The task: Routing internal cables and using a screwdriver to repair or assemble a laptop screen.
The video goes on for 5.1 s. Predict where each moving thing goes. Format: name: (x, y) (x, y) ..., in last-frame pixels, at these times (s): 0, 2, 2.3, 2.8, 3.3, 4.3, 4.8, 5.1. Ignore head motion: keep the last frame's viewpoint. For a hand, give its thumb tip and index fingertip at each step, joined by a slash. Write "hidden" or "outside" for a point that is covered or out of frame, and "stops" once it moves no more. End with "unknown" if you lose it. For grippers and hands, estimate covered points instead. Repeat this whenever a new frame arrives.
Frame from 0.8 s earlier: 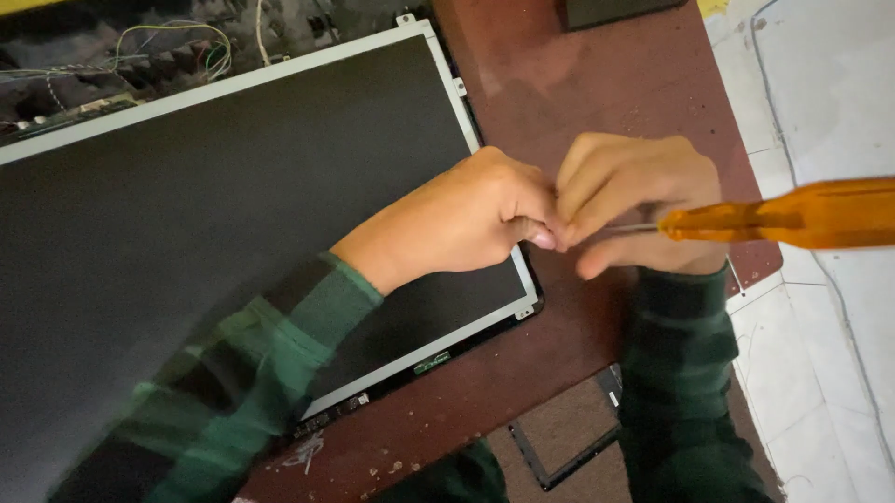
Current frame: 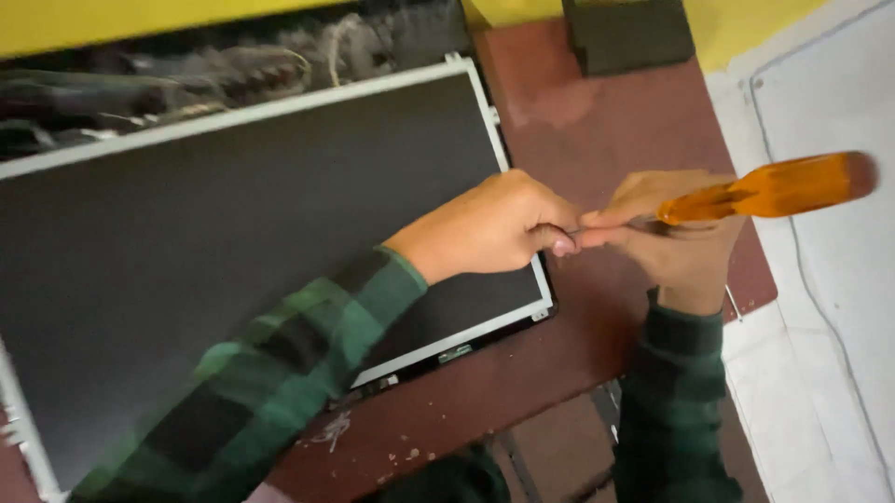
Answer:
orange-handled screwdriver: (685, 211) (474, 309) (392, 392) (404, 423) (390, 432) (135, 443) (124, 449) (111, 461)
tiny dark screw: hidden hidden outside (158, 493) outside (70, 500) (71, 496) (60, 498)
left hand: (568, 242)/(560, 256) outside outside/(125, 491) (148, 501)/(158, 486) outside/(117, 496) outside outside outside
right hand: (574, 232)/(597, 222) (524, 320)/(492, 318) (363, 415)/(357, 407) (363, 439)/(360, 427) (362, 433)/(342, 433) (114, 458)/(142, 438) (111, 458)/(134, 446) (97, 472)/(125, 452)

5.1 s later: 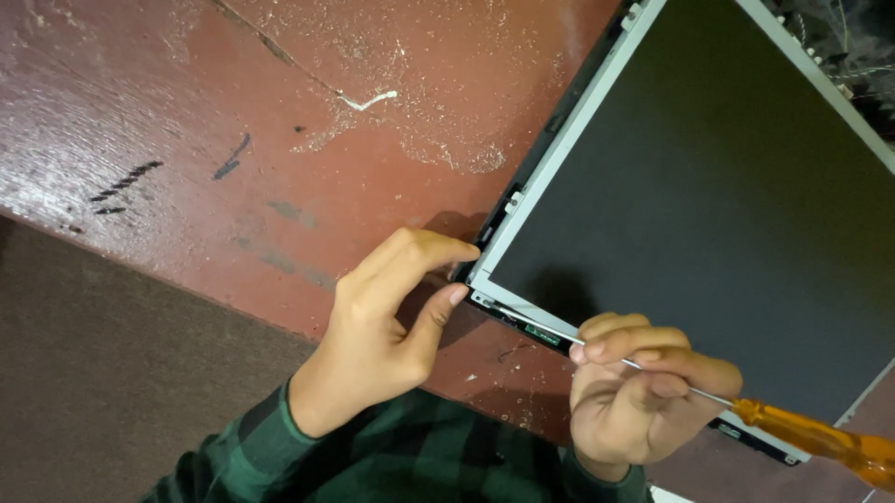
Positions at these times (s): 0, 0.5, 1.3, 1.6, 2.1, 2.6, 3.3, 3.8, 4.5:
orange-handled screwdriver: (747, 409) (748, 428) (717, 473) (717, 481) (710, 484) (701, 488) outside (703, 481) (686, 461)
left hand: (458, 279)/(475, 257) (483, 301)/(492, 297) (476, 292)/(484, 294) (480, 297)/(487, 296) (479, 293)/(485, 294) (469, 286)/(482, 292) (470, 290)/(481, 296) (477, 300)/(483, 304) (515, 340)/(516, 314)
right hand: (671, 378)/(656, 362) (669, 390)/(653, 371) (584, 371)/(585, 369) (588, 376)/(585, 376) (584, 375)/(577, 361) (566, 392)/(563, 360) (522, 396)/(558, 372) (549, 369)/(546, 361) (499, 364)/(546, 351)

